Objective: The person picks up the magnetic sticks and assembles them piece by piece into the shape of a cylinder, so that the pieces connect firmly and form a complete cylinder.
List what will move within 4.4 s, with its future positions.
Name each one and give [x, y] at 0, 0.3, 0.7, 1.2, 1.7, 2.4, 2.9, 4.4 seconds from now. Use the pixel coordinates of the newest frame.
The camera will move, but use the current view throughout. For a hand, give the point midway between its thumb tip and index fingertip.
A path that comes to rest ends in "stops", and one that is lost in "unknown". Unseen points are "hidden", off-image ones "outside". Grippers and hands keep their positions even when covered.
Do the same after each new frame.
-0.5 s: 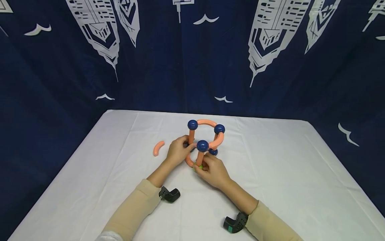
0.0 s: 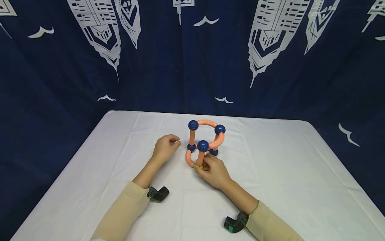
curved salmon-pink magnetic stick: [158, 147] [158, 146] [158, 145] [162, 145] [175, 147] [185, 140] [187, 137] [190, 137]
left hand: [183, 141] [169, 140] [164, 144] [167, 144] [181, 145] [191, 137] [193, 133] [195, 130]

